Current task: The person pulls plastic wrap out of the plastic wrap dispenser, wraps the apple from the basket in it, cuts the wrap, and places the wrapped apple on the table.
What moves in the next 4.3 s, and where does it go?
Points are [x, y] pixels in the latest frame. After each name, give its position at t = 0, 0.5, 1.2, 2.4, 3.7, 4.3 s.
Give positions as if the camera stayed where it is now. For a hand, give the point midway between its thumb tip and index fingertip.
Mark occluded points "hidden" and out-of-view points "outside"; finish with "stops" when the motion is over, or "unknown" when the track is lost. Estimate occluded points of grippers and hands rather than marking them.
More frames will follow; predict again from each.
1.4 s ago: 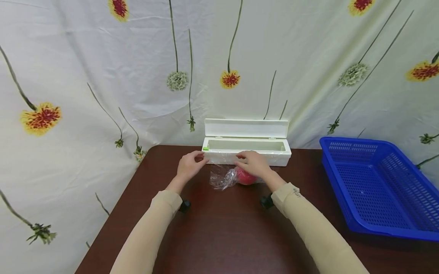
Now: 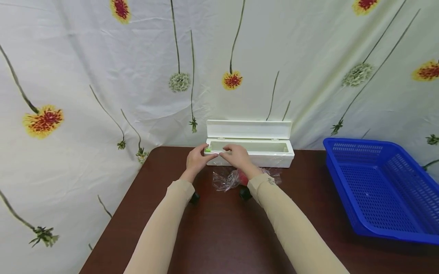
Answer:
right hand: [213, 151] [209, 150] [208, 151] [203, 150] stops

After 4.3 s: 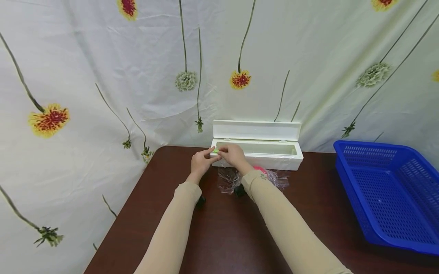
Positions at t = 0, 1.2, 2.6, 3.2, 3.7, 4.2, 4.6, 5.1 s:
green slide cutter: [215, 151] [218, 152] [222, 152] stops

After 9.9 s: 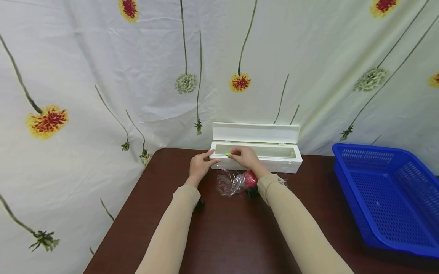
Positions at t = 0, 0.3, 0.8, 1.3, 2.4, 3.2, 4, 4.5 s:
green slide cutter: [228, 155] [229, 154] [229, 155] [231, 155] [233, 154] [236, 155] [240, 156] [241, 155]
right hand: [220, 155] [221, 156] [222, 156] [223, 156] [226, 156] [228, 156] [233, 156] [234, 156]

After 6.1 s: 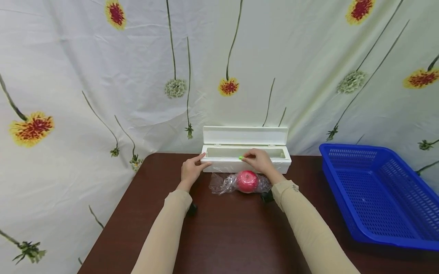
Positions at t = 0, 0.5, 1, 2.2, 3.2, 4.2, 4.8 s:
green slide cutter: [241, 158] [242, 158] [244, 158] [246, 158] [250, 158] [254, 158] [256, 158]
right hand: [234, 158] [235, 158] [237, 158] [239, 158] [242, 158] [246, 159] [249, 158]

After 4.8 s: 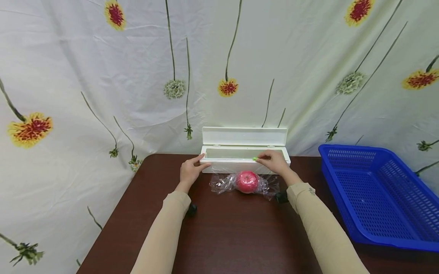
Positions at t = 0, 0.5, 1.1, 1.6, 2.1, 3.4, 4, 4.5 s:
green slide cutter: [255, 158] [258, 158] [261, 159] [264, 159] [266, 159] [270, 159] stops
right hand: [248, 159] [250, 159] [254, 159] [256, 159] [258, 159] [263, 159] stops

